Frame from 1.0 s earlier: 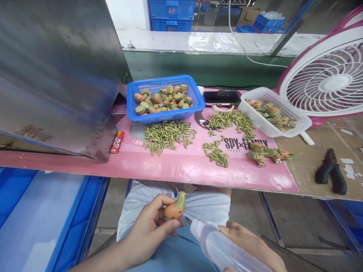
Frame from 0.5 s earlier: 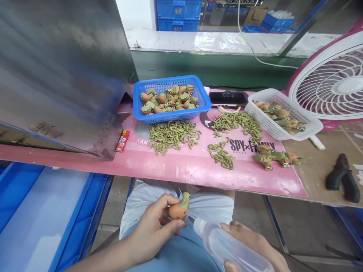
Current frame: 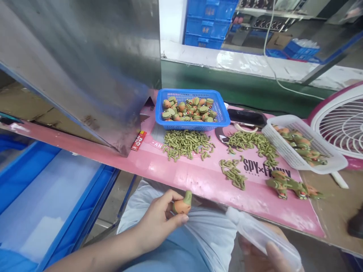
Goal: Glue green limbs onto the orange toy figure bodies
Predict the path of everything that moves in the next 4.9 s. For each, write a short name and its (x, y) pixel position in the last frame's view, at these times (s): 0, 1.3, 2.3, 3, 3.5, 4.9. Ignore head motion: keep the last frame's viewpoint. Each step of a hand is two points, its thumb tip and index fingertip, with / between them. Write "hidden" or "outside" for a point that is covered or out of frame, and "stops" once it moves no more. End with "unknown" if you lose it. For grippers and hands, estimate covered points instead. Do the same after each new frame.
orange and green toy figure body: (183, 205) (162, 199) (188, 211) (190, 213) (192, 204) (187, 201)
translucent glue bottle: hidden (194, 146) (233, 227) (228, 226) (226, 207) (215, 202)
small green toy limb: hidden hidden (200, 224) (200, 221) (198, 216) hidden
left hand: (187, 218)/(184, 207) (166, 208)/(163, 201) (193, 225)/(192, 216) (192, 225)/(195, 221) (194, 212)/(192, 207) (186, 198)/(184, 203)

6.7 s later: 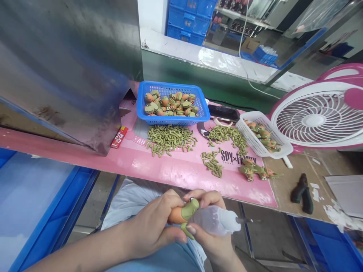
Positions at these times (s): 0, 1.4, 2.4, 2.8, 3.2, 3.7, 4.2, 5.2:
orange and green toy figure body: (182, 213) (181, 218) (181, 205) (182, 203) (181, 209) stops
translucent glue bottle: (214, 221) (212, 215) (211, 200) (211, 198) (220, 196) stops
small green toy limb: (187, 231) (185, 234) (178, 198) (185, 193) (193, 203) stops
left hand: (185, 243)/(191, 210) (184, 243)/(186, 217) (176, 187)/(180, 203) (180, 200)/(179, 204) (189, 210)/(179, 212) (188, 207)/(179, 212) stops
right hand: (189, 225)/(204, 209) (188, 226)/(201, 207) (194, 204)/(201, 193) (197, 201)/(202, 191) (200, 198)/(210, 189) (197, 199)/(208, 191) (195, 199)/(204, 194) (195, 199)/(206, 191)

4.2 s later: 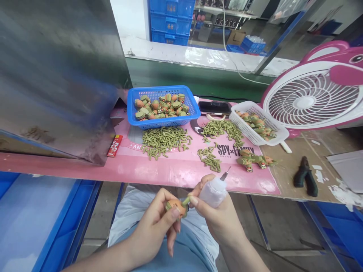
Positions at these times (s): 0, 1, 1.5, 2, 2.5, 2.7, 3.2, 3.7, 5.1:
orange and green toy figure body: (176, 208) (176, 208) (176, 208) (175, 201) (172, 208) (172, 222) (171, 228) (174, 200) (166, 205)
translucent glue bottle: (213, 193) (212, 192) (213, 194) (221, 191) (208, 200) (214, 213) (213, 215) (202, 193) hidden
small green toy limb: (186, 201) (186, 202) (186, 203) (180, 197) (173, 213) (170, 241) (171, 249) (175, 193) (173, 194)
left hand: (181, 204)/(176, 211) (183, 205)/(177, 212) (183, 205)/(176, 212) (175, 203)/(177, 202) (161, 204)/(175, 203) (161, 240)/(180, 214) (162, 252)/(179, 222) (165, 195)/(174, 197) (164, 201)/(164, 201)
right hand: (190, 197)/(200, 191) (190, 197)/(201, 188) (190, 197)/(201, 190) (197, 193)/(209, 183) (187, 209)/(199, 192) (188, 225)/(202, 203) (189, 232)/(202, 206) (186, 196)/(193, 188) unknown

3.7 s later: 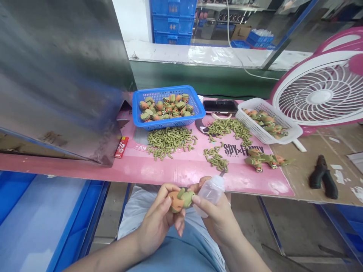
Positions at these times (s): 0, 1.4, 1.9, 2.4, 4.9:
orange and green toy figure body: (180, 200) (173, 206) (172, 207) (171, 207) (169, 204)
translucent glue bottle: (209, 194) hidden (224, 246) (224, 245) (216, 238)
left hand: (171, 195)/(181, 197) (171, 202)/(171, 201) (171, 205)/(172, 202) (172, 205)/(172, 202) (170, 205)/(171, 199)

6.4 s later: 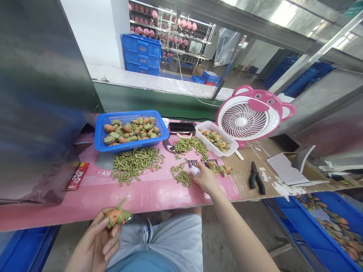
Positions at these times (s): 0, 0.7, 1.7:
orange and green toy figure body: (118, 218) (157, 222) (160, 226)
translucent glue bottle: (196, 172) (169, 197) (159, 209)
left hand: (116, 214)/(117, 214) (155, 210)/(153, 225) (163, 217)/(153, 219)
right hand: (191, 175)/(193, 172) (163, 208)/(164, 196) (165, 213)/(158, 206)

